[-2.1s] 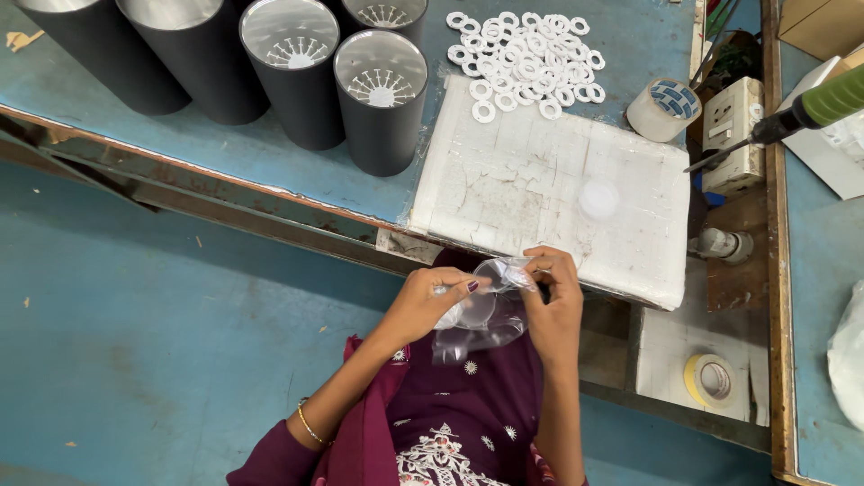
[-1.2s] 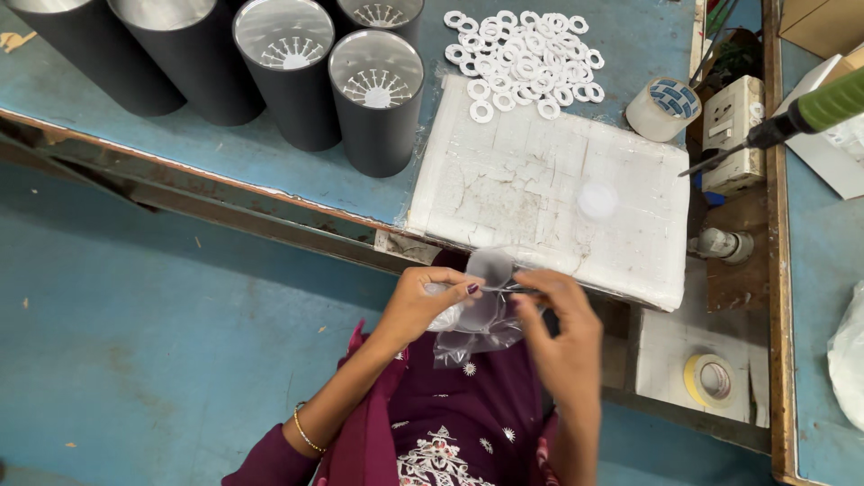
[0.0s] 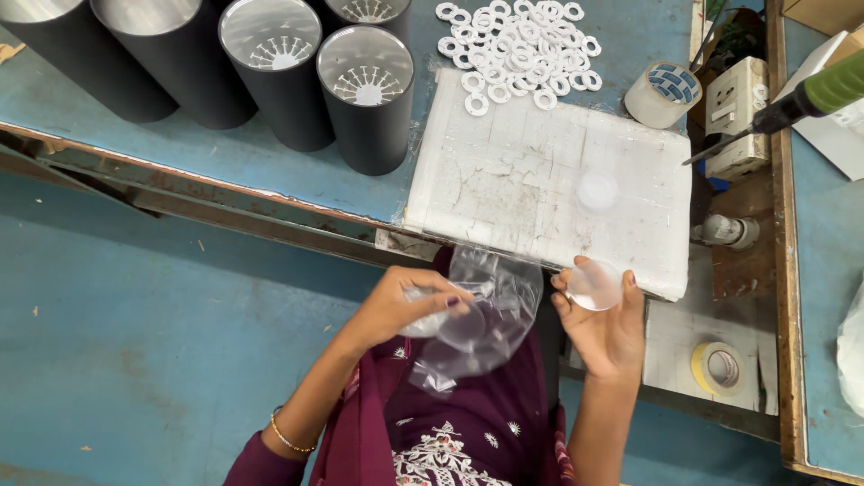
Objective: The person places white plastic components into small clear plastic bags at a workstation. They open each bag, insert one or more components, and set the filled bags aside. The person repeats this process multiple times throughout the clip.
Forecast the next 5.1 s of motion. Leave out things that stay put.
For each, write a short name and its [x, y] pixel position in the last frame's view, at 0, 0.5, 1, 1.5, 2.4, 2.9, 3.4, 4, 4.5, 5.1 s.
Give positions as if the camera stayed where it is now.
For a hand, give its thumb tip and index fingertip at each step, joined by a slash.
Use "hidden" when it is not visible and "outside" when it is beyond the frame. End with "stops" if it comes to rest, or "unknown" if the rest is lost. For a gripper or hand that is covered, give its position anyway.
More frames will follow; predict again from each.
clear plastic bag: [481, 319] [470, 286] [482, 284] [442, 255] [466, 275] [474, 275] [475, 274] [462, 279] [482, 272] [486, 298]
crumpled plastic wad: [423, 319] [436, 304] [454, 323] [424, 294] [440, 317] [434, 317] [437, 329] [420, 327] [445, 337] [436, 338]
translucent plastic disc: [591, 285] [502, 309] [507, 306] [564, 306] [511, 317] [512, 322] [509, 321] [509, 314] [519, 324] [546, 333]
translucent plastic disc: [462, 325] [466, 290] hidden hidden hidden hidden hidden hidden hidden [481, 316]
left hand: [453, 304]/[466, 298] [455, 273]/[461, 279] [468, 290]/[479, 296] [424, 260]/[434, 267] [443, 281]/[451, 292] [438, 275]/[452, 290] [454, 301]/[459, 306] [442, 299]/[449, 312] [475, 313]/[476, 320] [462, 316]/[466, 327]
right hand: [631, 275]/[576, 260] [478, 298]/[485, 300] [477, 297]/[494, 287] [587, 290]/[552, 277] [500, 311]/[486, 301] [512, 313]/[487, 309] [517, 314]/[484, 315] [482, 314]/[485, 299] [495, 311]/[492, 321] [520, 324]/[514, 336]

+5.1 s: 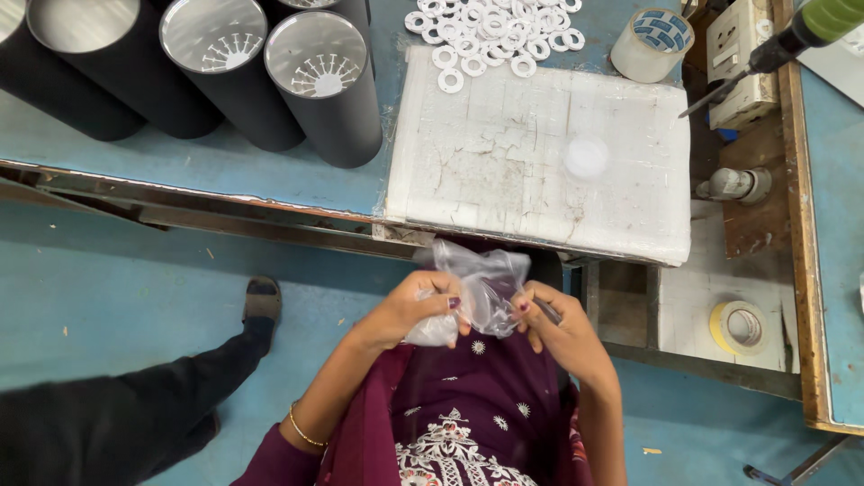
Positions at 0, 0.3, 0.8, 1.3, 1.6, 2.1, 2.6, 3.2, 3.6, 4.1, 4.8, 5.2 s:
clear plastic bag: [481, 281] [481, 274] [476, 279] [479, 281] [486, 275] [476, 258] [469, 281] [467, 289] [480, 307] [486, 303] [356, 315] [430, 279]
crumpled plastic wad: [432, 327] [434, 324] [428, 325] [448, 343] [440, 337] [445, 322] [442, 342] [426, 347] [428, 346] [433, 340] [443, 334] [499, 301]
translucent plastic disc: [545, 311] [528, 320] [590, 309] [520, 319] [527, 312] [514, 312] [529, 293] [611, 220] [579, 144] [586, 154] stops
translucent plastic disc: [477, 300] [474, 297] [469, 305] [501, 319] [519, 310] [510, 310] [526, 293] [608, 222] [579, 147] [586, 157] stops
left hand: [456, 302]/[462, 313] [459, 298]/[461, 310] [455, 298]/[454, 314] [474, 321]/[474, 332] [466, 310]/[472, 323] [463, 296]/[467, 305] [467, 320]/[459, 330] [450, 324]/[445, 335] [454, 322]/[476, 323] [458, 314]/[480, 316] [453, 294]/[450, 312] [498, 312]/[502, 284]
right hand: [519, 304]/[514, 317] [499, 318]/[497, 328] [548, 297]/[544, 303] [496, 323]/[487, 301] [544, 293]/[509, 289] [489, 316]/[489, 279] [513, 301]/[512, 265] [596, 220]/[607, 180] [561, 149]/[573, 124] [555, 178]/[565, 132] [472, 347]/[438, 266] [490, 311]/[487, 256]

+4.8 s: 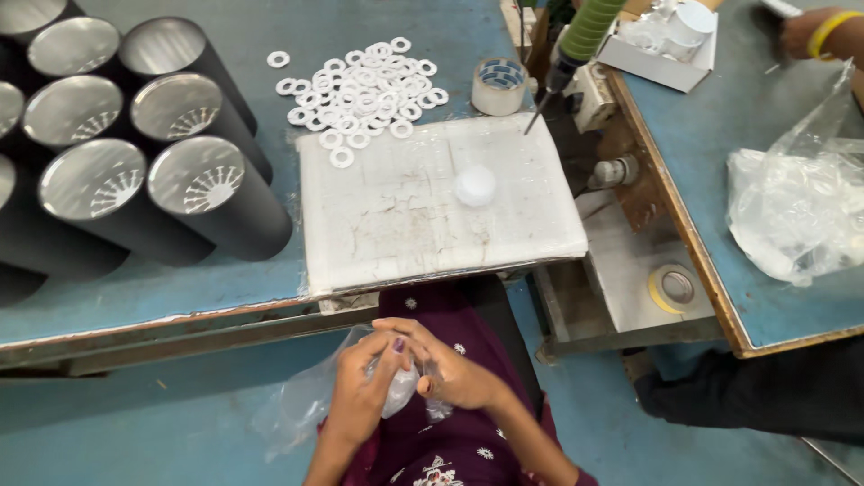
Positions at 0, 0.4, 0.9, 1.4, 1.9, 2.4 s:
clear plastic bag: [308, 398] [369, 339] [489, 314] [501, 337] [485, 331] [434, 323]
crumpled plastic wad: [397, 387] [439, 338] [522, 307] [503, 340] [485, 334] [444, 334]
left hand: [397, 345]/[402, 364] [432, 349]/[437, 321] [489, 369]/[461, 288] [532, 371]/[522, 301] [496, 337]/[500, 304] [442, 307]/[449, 289]
right hand: [420, 391]/[377, 324] [434, 350]/[422, 300] [536, 311]/[518, 286] [501, 314]/[486, 292] [495, 299]/[467, 293] [431, 327]/[437, 297]

